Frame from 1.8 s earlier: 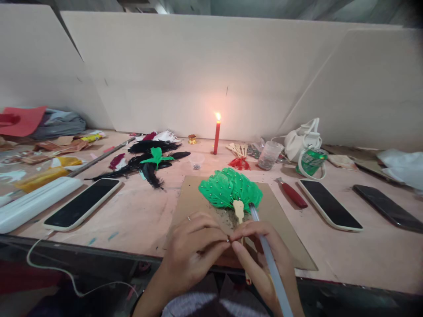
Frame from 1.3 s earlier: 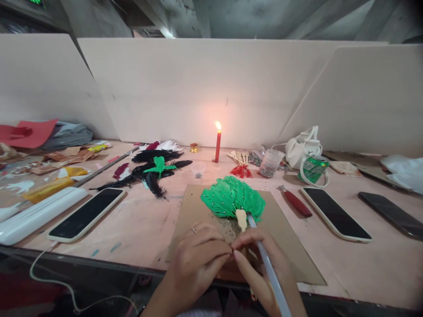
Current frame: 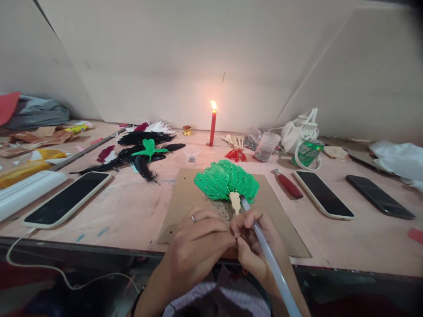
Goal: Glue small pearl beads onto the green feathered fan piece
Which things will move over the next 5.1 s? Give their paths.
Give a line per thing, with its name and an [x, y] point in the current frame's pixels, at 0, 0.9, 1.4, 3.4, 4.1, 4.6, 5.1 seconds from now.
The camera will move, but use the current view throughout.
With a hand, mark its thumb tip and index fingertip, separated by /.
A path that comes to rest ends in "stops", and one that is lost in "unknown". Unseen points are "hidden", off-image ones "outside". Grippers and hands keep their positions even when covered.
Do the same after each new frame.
translucent hot glue stick: [269, 257] [271, 254] [268, 248] [290, 123] [287, 113] [243, 116] [239, 118]
left hand: [231, 241]/[238, 251] [227, 235]/[232, 245] [230, 238]/[236, 247] [209, 216]/[207, 226] [209, 214]/[208, 225] [208, 214]/[207, 224] [212, 216]/[209, 226]
right hand: [230, 238]/[247, 232] [235, 236]/[244, 232] [233, 233]/[242, 234] [278, 124]/[278, 121] [253, 106]/[248, 110] [221, 103]/[220, 103] [219, 107]/[219, 104]

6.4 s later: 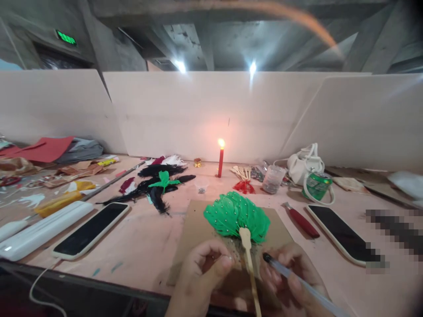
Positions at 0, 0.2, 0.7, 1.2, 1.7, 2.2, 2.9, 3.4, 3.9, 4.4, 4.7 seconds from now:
translucent hot glue stick: [293, 252] [317, 303] [327, 309] [328, 308] [324, 304] [326, 309] [316, 312] [316, 313] [320, 314] [327, 312] [317, 312]
left hand: [230, 255]/[227, 268] [242, 259]/[238, 270] [256, 272]/[251, 281] [260, 277]/[254, 285] [261, 276]/[254, 284] [260, 273]/[254, 284] [257, 265]/[249, 277] [258, 267]/[250, 278] [259, 269]/[252, 281] [254, 271]/[248, 280] [240, 223]/[239, 232]

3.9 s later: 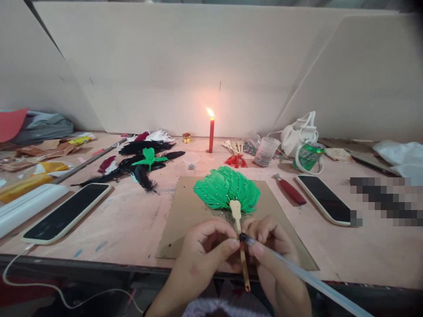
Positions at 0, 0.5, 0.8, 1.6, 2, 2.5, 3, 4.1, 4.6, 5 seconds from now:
translucent hot glue stick: [304, 276] [311, 274] [298, 270] [257, 267] [255, 265] [257, 267] [257, 266] [259, 267] [253, 260] [252, 259]
left hand: [246, 239]/[238, 249] [241, 241]/[234, 249] [227, 197]/[225, 205] [242, 194]/[241, 195] [246, 199]/[242, 197] [249, 200]/[244, 195] [250, 200]/[244, 195] [251, 203]/[245, 198] [220, 191]/[221, 200] [221, 204]/[220, 215]
right hand: [254, 241]/[260, 250] [272, 241]/[276, 252] [264, 245]/[253, 232] [240, 248]/[231, 250] [239, 248]/[231, 251] [241, 246]/[233, 252] [241, 247]/[233, 251] [241, 249]/[234, 253] [242, 248]/[232, 248] [241, 248]/[231, 248]

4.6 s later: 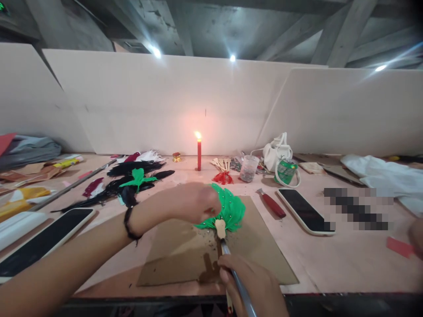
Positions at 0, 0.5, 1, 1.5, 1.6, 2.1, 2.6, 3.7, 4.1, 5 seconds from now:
translucent hot glue stick: [237, 281] [238, 281] [237, 282] [253, 287] [252, 290] [249, 291] [234, 210] [223, 146] [220, 144] [319, 302]
left hand: [207, 211]/[207, 220] [209, 224]/[209, 236] [203, 236]/[201, 251] [228, 280]/[228, 295] [224, 284]/[224, 296] [225, 286]/[219, 290] [220, 267]/[212, 276] [221, 270]/[213, 275] [223, 274]/[216, 278] [213, 239]/[214, 242]
right hand: [226, 269]/[218, 271] [227, 269]/[218, 271] [225, 270]/[218, 271] [228, 287]/[231, 289] [227, 286]/[230, 292] [232, 284]/[225, 289] unknown

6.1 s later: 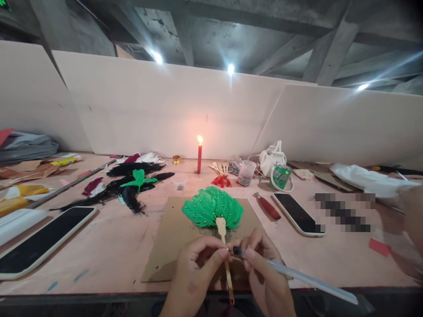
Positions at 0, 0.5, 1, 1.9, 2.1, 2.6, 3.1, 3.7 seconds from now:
translucent hot glue stick: [293, 274] [289, 267] [286, 265] [293, 272] [297, 273] [315, 278] [296, 291] [295, 295]
small pearl bead: [228, 249] [230, 253] [231, 256] [232, 256] [235, 258] [235, 296] hidden hidden
left hand: [232, 247]/[229, 257] [231, 250]/[230, 262] [232, 252]/[231, 264] [231, 254]/[232, 265] [233, 258]/[235, 268] [242, 284]/[238, 301] [233, 213]/[231, 224] [226, 213]/[228, 225]
right hand: [246, 248]/[251, 261] [245, 246]/[251, 261] [244, 247]/[249, 261] [247, 253]/[253, 264] [248, 249]/[254, 261] [248, 248]/[257, 264] [224, 296]/[233, 292] [225, 299]/[235, 293]

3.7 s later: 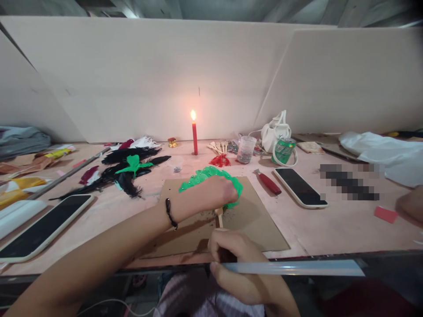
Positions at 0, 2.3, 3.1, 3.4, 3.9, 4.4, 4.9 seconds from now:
translucent hot glue stick: [286, 268] [284, 268] [282, 267] [280, 264] [247, 272] [261, 251] [248, 243]
left hand: [221, 192]/[222, 203] [207, 158]/[205, 165] unknown
right hand: [215, 273]/[225, 268] [210, 270]/[219, 269] [210, 269]/[219, 268] [208, 266]/[220, 268] [197, 266]/[211, 262] [225, 219]/[218, 208] [218, 225]/[219, 224]

